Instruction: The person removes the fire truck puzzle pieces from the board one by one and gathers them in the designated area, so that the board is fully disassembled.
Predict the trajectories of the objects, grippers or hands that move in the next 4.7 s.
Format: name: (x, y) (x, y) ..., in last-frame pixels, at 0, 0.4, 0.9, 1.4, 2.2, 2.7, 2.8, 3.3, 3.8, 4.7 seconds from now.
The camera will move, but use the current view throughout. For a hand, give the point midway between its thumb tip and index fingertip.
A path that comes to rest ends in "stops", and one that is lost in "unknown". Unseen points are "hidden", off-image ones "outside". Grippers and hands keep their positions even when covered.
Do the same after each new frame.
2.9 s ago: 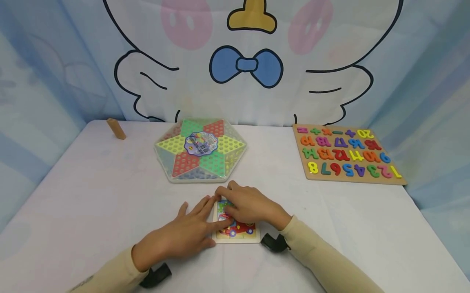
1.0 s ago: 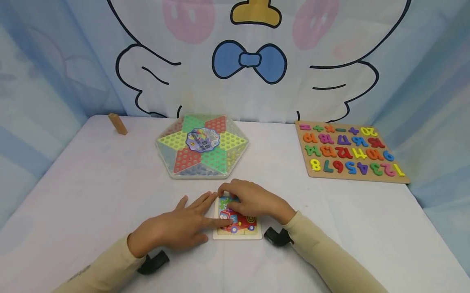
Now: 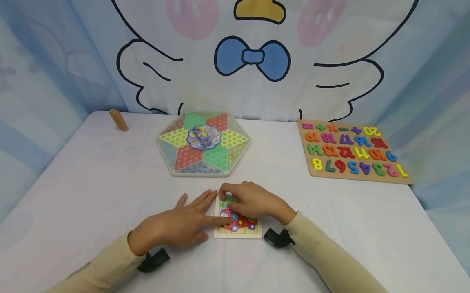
blue and green corner puzzle piece: (224, 203) (224, 203) (224, 203) (224, 203) (224, 203) (224, 199) (225, 199) (225, 198) (226, 198) (229, 192)
right hand: (227, 202) (225, 197) (226, 198) (225, 199) (226, 198) (226, 198) (225, 198) (224, 200) (225, 200) (230, 191)

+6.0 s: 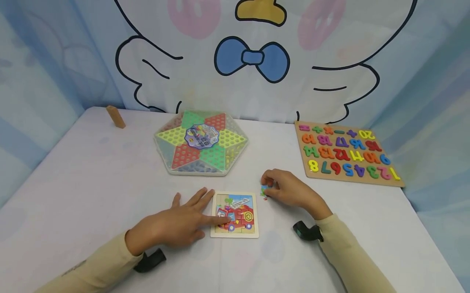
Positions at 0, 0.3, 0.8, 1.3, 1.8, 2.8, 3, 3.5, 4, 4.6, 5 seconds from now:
puzzle piece with tree and ladder: (235, 200) (235, 200) (235, 200) (235, 200) (235, 200) (234, 199) (234, 198) (235, 199) (234, 198) (236, 191) (275, 190)
right hand: (265, 189) (263, 189) (263, 189) (236, 196) (233, 201) (232, 201) (232, 200) (234, 199) (233, 198) (237, 191) (274, 188)

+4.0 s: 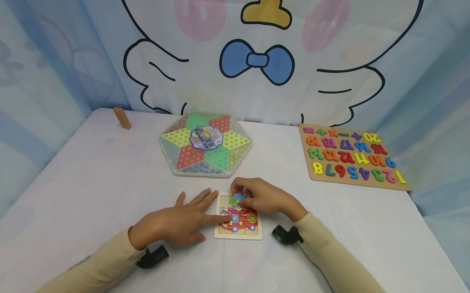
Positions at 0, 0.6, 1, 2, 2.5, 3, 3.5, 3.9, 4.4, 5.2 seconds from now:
puzzle piece with tree and ladder: (238, 199) (240, 192) (279, 192) (284, 194) (283, 195) hidden hidden hidden hidden hidden
right hand: (237, 199) (241, 192) (278, 190) (282, 193) (282, 193) (270, 188) (245, 204) (248, 204) (248, 201) (244, 199)

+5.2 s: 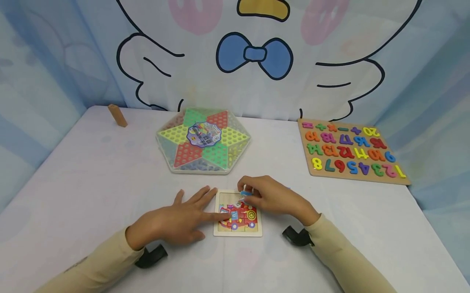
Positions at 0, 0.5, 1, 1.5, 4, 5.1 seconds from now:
corner puzzle piece with sky and ladder: (246, 195) (276, 179) (303, 188) (303, 193) stops
right hand: (243, 196) (272, 180) (302, 186) (300, 192) (298, 192) (230, 207)

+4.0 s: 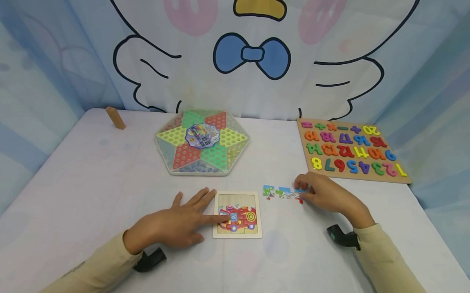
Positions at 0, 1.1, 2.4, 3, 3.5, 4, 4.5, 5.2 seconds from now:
puzzle piece with fire truck windshield: (223, 212) (223, 212) (224, 213) (225, 211) (228, 203) (254, 183) (272, 205) (269, 206)
right hand: (298, 193) (229, 209) (226, 209) (222, 209) (226, 203) (254, 184) (270, 203) (266, 205)

